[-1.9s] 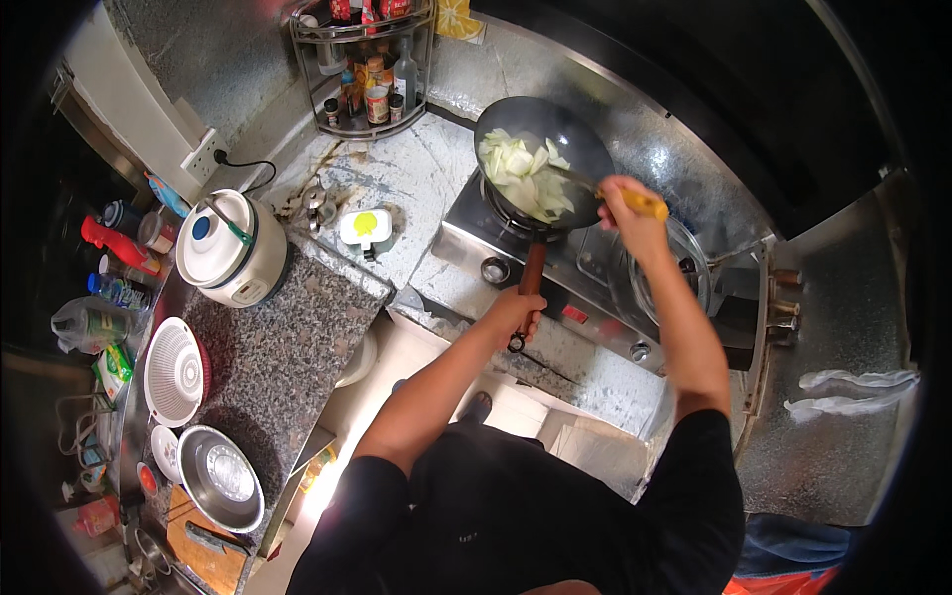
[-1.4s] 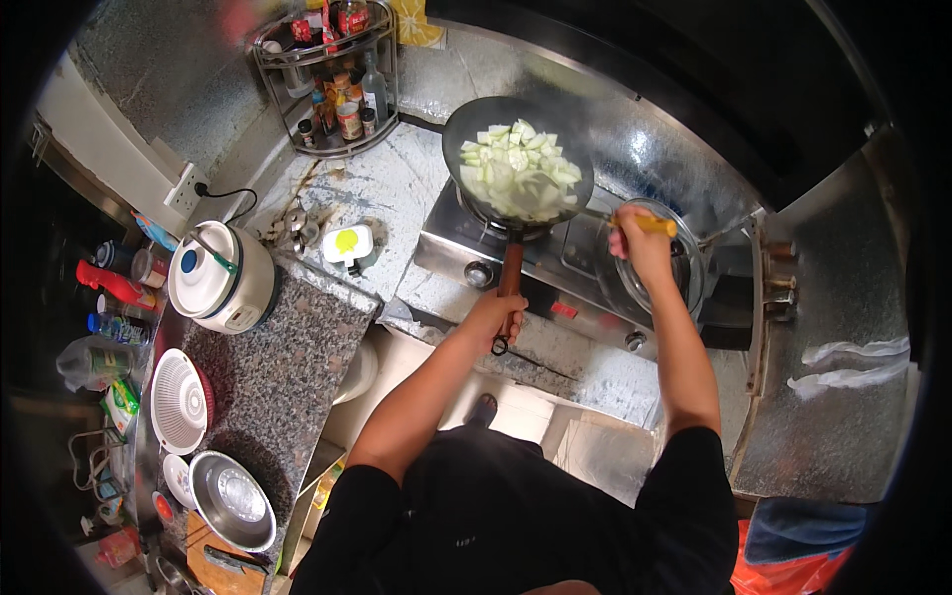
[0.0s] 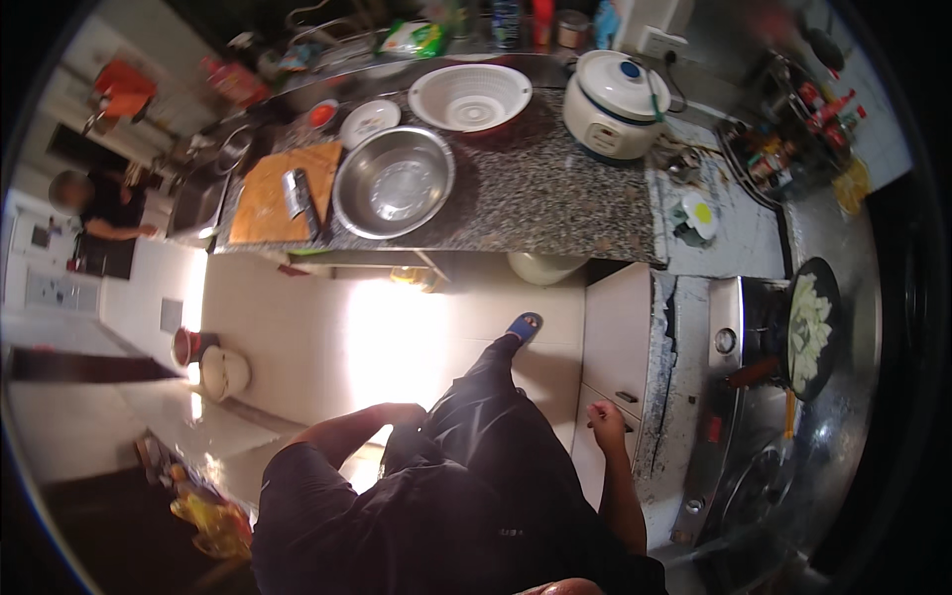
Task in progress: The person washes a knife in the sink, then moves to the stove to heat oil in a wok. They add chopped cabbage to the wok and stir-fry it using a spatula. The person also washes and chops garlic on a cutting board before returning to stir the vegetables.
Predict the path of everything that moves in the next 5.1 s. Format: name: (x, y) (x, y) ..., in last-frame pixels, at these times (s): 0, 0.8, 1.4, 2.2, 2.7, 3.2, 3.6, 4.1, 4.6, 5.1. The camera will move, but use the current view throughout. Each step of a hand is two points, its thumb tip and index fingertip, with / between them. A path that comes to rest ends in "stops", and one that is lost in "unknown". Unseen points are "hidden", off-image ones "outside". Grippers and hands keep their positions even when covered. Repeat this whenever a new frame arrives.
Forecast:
small piece of ginger: hidden hidden hidden hidden hidden hidden (167, 498) (160, 448) hidden hidden
chrome faucet lever: hidden hidden hidden hidden hidden hidden hidden hidden (154, 177) (176, 156)
left hand: (425, 432)/(429, 434) (346, 452)/(348, 455) (264, 448)/(267, 447) (213, 466)/(216, 470) (196, 464)/(201, 469) (185, 481)/(198, 493) (165, 493)/(172, 497) (160, 447)/(162, 449) (164, 307)/(169, 306) (205, 194)/(207, 191)
right hand: (590, 409)/(594, 409) (488, 385)/(491, 386) (314, 345)/(319, 345) (177, 486)/(179, 485) (201, 500)/(204, 501) (190, 500)/(191, 498) (163, 495)/(164, 491) (153, 439)/(161, 442) (171, 283)/(175, 284) (191, 175)/(205, 164)

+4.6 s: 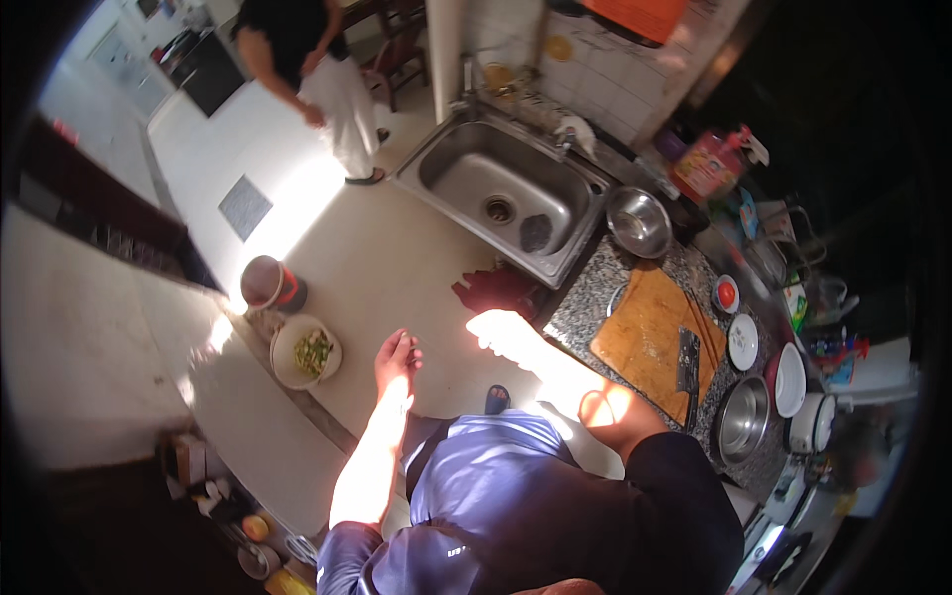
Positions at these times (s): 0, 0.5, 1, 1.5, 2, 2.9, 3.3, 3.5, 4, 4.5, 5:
left hand: (405, 335)/(405, 330) (526, 190)/(530, 189) (551, 165)/(555, 167) (552, 168)/(555, 170) (550, 174)/(552, 176) (550, 176)/(553, 179) (554, 177)/(552, 178) (552, 170)/(557, 176) (552, 179)/(558, 180) stops
right hand: (480, 333)/(472, 330) (548, 161)/(565, 163) (553, 152)/(561, 153) (557, 154)/(564, 154) (550, 158)/(551, 162) (520, 205)/(526, 209) (518, 215)/(522, 220) (515, 217)/(520, 221) (514, 227)/(517, 232) (513, 231)/(518, 235) (523, 219)/(524, 224)

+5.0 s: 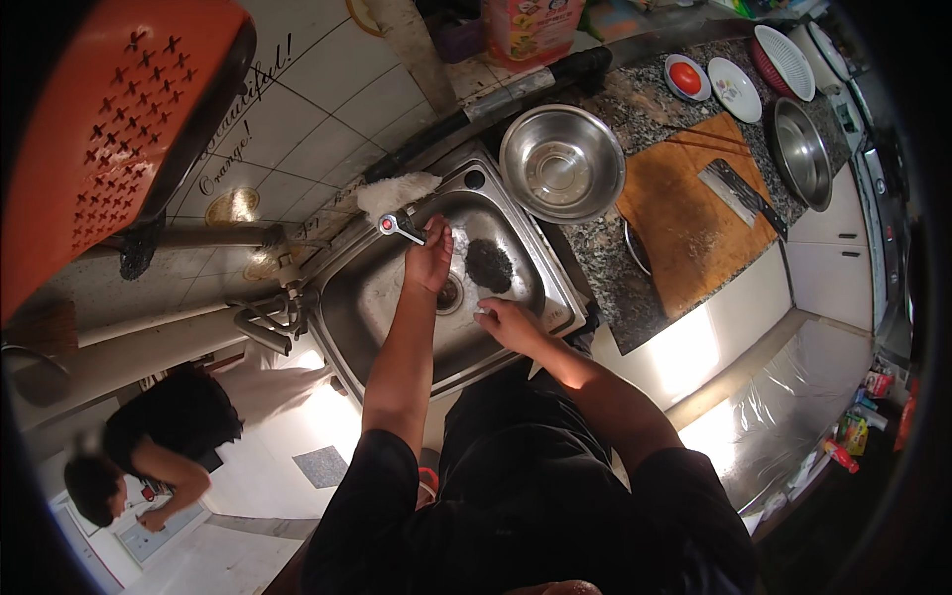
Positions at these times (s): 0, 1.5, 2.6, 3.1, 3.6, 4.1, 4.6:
left hand: (436, 228)/(436, 221) (440, 243)/(442, 228) (437, 246)/(439, 225) (433, 243)/(434, 226) (429, 229)/(432, 219) (404, 232)/(415, 227) (409, 232)/(419, 229)
right hand: (480, 315)/(482, 304) (451, 240)/(445, 239) (450, 244)/(447, 239) (452, 243)/(445, 242) (456, 265)/(452, 260) (395, 259)/(398, 213) (388, 267)/(403, 212)

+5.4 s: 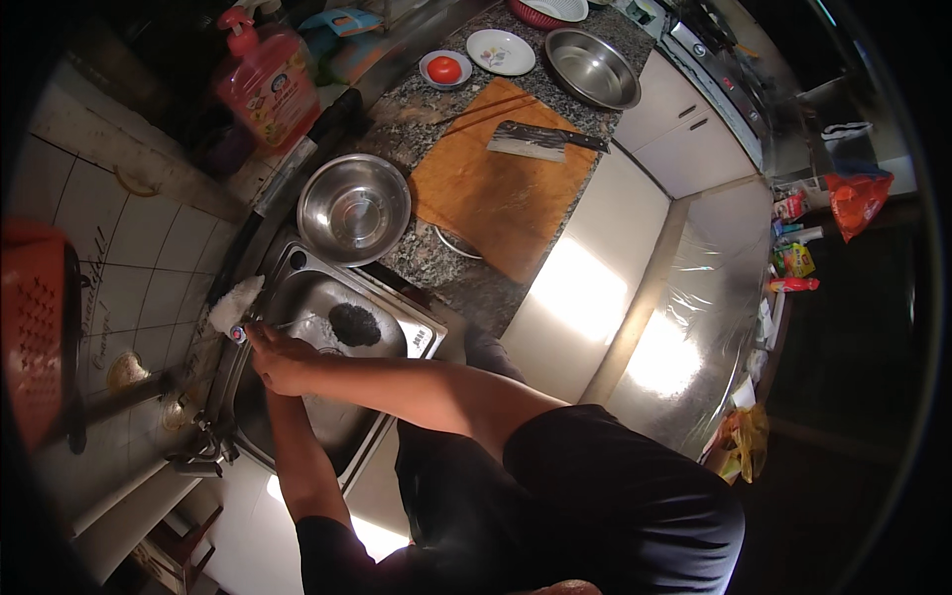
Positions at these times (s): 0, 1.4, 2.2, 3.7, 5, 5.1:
cleaver with black handle: (538, 141) (494, 189) (487, 192) (483, 202) (474, 203) (478, 196)
left hand: (261, 343)/(265, 341) (464, 218)/(458, 210) stops
right hand: (267, 376)/(252, 328) (541, 222)/(532, 205) (534, 225)/(525, 219) (527, 234)/(522, 228) stops

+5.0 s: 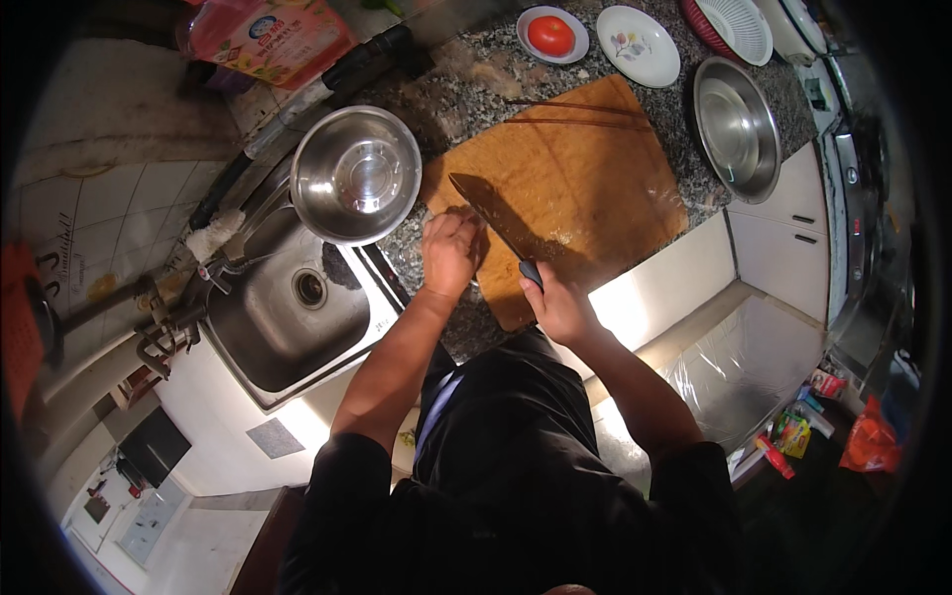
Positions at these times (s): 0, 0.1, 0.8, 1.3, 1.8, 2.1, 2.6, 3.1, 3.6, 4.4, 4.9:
cleaver with black handle: (497, 226) (503, 223) (499, 230) (495, 224) (495, 212) (491, 219) (501, 220) (525, 234) (554, 231) (514, 240) (572, 237)
small piece of ginger: (479, 220) (482, 219) (481, 217) (482, 215) (482, 208) (485, 204) (493, 188) stops
left hand: (481, 229)/(479, 222) (479, 230)/(478, 221) (481, 227)/(478, 222) (482, 228)/(480, 225) (480, 227)/(478, 224) (479, 231)/(480, 224) (470, 245)/(468, 234) (463, 183)/(488, 189) (485, 214)/(478, 180) (473, 182)/(473, 167) (467, 169)/(484, 165)
right hand: (531, 283)/(536, 267) (533, 287)/(539, 269) (532, 292)/(535, 276) (527, 286)/(532, 270) (527, 271)/(531, 259) (524, 277)/(527, 263) (543, 282)/(554, 251) (574, 261)/(560, 292) (591, 266)/(562, 280) (537, 299)/(551, 294) (611, 286)/(589, 301)

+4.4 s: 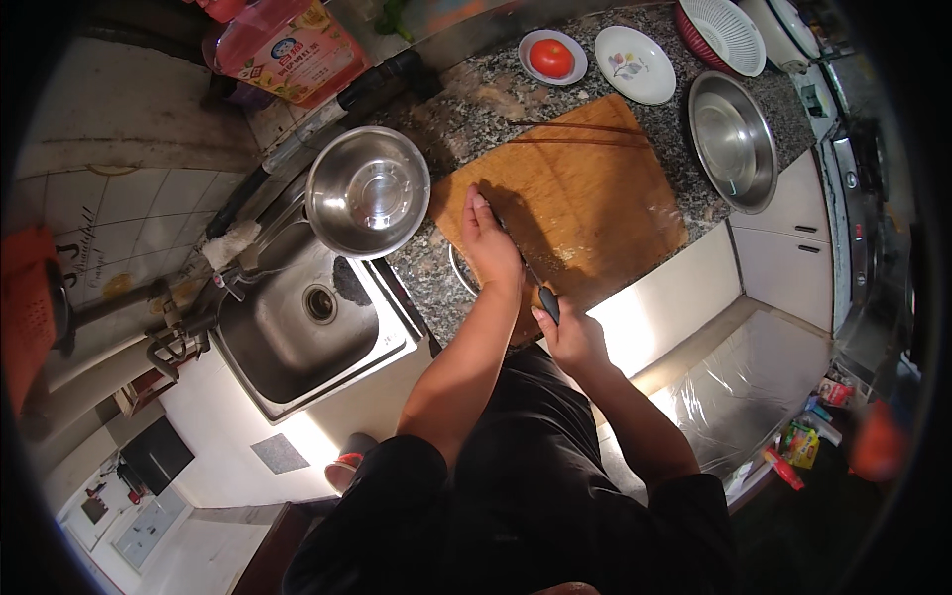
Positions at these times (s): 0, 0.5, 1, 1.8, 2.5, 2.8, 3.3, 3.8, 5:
cleaver with black handle: (518, 256) (573, 251) (571, 257) (583, 221) (582, 213) (582, 213) (582, 213) (582, 213) hidden
small piece of ginger: (499, 213) (499, 213) (491, 218) (475, 230) (374, 306) (317, 338) (300, 352) hidden hidden
left hand: (479, 200)/(479, 187) (473, 189)/(490, 184) (522, 190)/(516, 177) (455, 198)/(469, 201) (344, 286)/(356, 297) (292, 327)/(298, 335) (276, 346)/(285, 352) (297, 353)/(304, 371) unknown
right hand: (540, 312)/(554, 309) (611, 298)/(590, 314) (609, 302)/(586, 319) (603, 298)/(619, 283) (530, 362)/(531, 353) (330, 301)/(334, 284) (277, 308)/(297, 265) (605, 399)/(602, 394) (794, 321)/(788, 319)

